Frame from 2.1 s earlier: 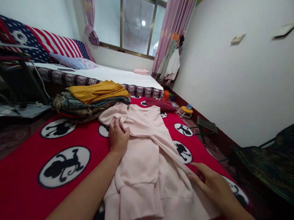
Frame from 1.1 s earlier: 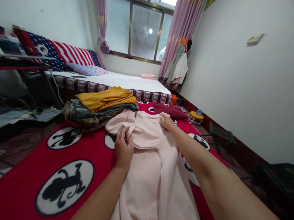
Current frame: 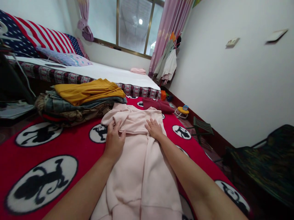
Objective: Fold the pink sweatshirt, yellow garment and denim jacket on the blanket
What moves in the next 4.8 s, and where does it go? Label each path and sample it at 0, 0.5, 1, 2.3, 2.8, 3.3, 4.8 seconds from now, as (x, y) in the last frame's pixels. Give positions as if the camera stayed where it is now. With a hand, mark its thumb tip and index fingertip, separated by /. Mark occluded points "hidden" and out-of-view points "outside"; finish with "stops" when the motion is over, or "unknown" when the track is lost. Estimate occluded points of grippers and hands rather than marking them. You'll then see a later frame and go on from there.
pink sweatshirt: (137, 150) (139, 157) (141, 162) (140, 167) (137, 158) (137, 153) (133, 150)
left hand: (124, 130)/(123, 120) (128, 154)/(130, 140) outside/(136, 218) outside (116, 146)/(112, 144) (116, 145)/(113, 146) (109, 139)/(108, 144)
right hand: (146, 126)/(147, 121) (155, 170)/(151, 154) outside outside (153, 154)/(151, 154) (113, 130)/(112, 118) (126, 112)/(129, 108)

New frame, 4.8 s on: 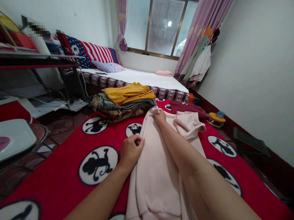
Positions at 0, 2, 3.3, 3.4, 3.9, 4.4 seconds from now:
pink sweatshirt: (162, 154) (170, 155) (173, 168) (172, 166) (173, 170) (165, 156)
left hand: (143, 139)/(141, 143) (176, 176)/(184, 174) outside outside outside (170, 121)/(167, 113)
right hand: (155, 114)/(158, 110) (191, 104)/(194, 101) outside outside (200, 213)/(185, 192) (174, 161)/(172, 149)

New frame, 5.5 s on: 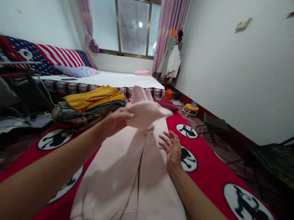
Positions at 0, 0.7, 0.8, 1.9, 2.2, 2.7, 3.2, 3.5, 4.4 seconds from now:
pink sweatshirt: (138, 152) (137, 153) (137, 153) (140, 151) (138, 150) (140, 150) (137, 157) (135, 159) (137, 176)
left hand: (136, 116)/(142, 115) (132, 208)/(146, 203) (141, 196)/(149, 192) unknown
right hand: (175, 135)/(169, 131) (168, 144)/(166, 141) (169, 145)/(167, 144) (161, 113)/(158, 110) (158, 116)/(155, 115) (147, 127)/(149, 120) (158, 155)/(152, 146) (185, 197)/(167, 180) unknown

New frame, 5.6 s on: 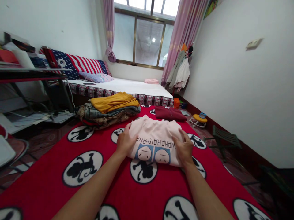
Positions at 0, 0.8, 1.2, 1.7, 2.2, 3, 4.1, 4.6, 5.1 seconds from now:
pink sweatshirt: (155, 141) (162, 163) (163, 154) (161, 150) (159, 146) (167, 109) (167, 113) stops
left hand: (136, 134)/(131, 123) (148, 156)/(149, 140) (142, 146)/(144, 141) (143, 146)/(144, 142) (143, 145)/(143, 141) (141, 146)/(143, 142) (135, 141)/(139, 137) (104, 123)/(113, 113) (105, 113)/(111, 108)
right hand: (173, 135)/(179, 129) (190, 153)/(193, 156) (178, 139)/(184, 130) (178, 141)/(183, 137) (173, 140)/(178, 128) (175, 104)/(180, 95) (149, 139)/(147, 138) (148, 141)/(145, 141) (148, 141)/(145, 142)

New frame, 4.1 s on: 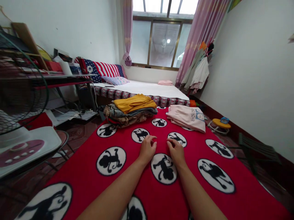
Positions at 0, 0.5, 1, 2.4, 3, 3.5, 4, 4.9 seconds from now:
mustard yellow garment: (135, 103) (135, 103) (135, 103) (140, 101) (152, 94) (164, 145) (159, 147) (163, 170)
left hand: (155, 143)/(158, 140) (126, 123)/(133, 115) (128, 115)/(132, 110) (136, 110)/(133, 103) (153, 91)/(147, 88) (156, 138)/(156, 130) (152, 176)/(156, 181) (125, 175)/(142, 166)
right hand: (168, 142)/(165, 141) (166, 144)/(164, 144) (166, 145)/(163, 145) (163, 153)/(159, 152) (174, 143)/(172, 140) (206, 141)/(204, 139) (179, 158)/(175, 139) (172, 165)/(170, 153)

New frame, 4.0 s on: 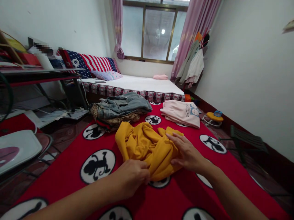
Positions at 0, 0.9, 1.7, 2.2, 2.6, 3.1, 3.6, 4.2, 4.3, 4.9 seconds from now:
mustard yellow garment: (149, 149) (154, 173) (166, 134) (165, 130) (161, 169) (161, 169) (161, 170) (164, 169) (164, 170) (164, 172)
left hand: (142, 180)/(147, 185) (112, 181)/(132, 170) (131, 127)/(141, 119) (154, 153)/(159, 150) (130, 210)/(135, 208) (111, 135)/(113, 137) (135, 134)/(143, 125) (127, 158)/(147, 153) (126, 169)/(148, 164) (107, 182)/(113, 190)
right hand: (172, 157)/(167, 138) (164, 165)/(163, 152) (199, 138)/(206, 125) (186, 147)/(182, 142) (216, 213)/(206, 212) (193, 133)/(197, 127) (178, 131)/(180, 127) (195, 162)/(182, 154) (199, 177)/(182, 165) (215, 179)/(212, 184)

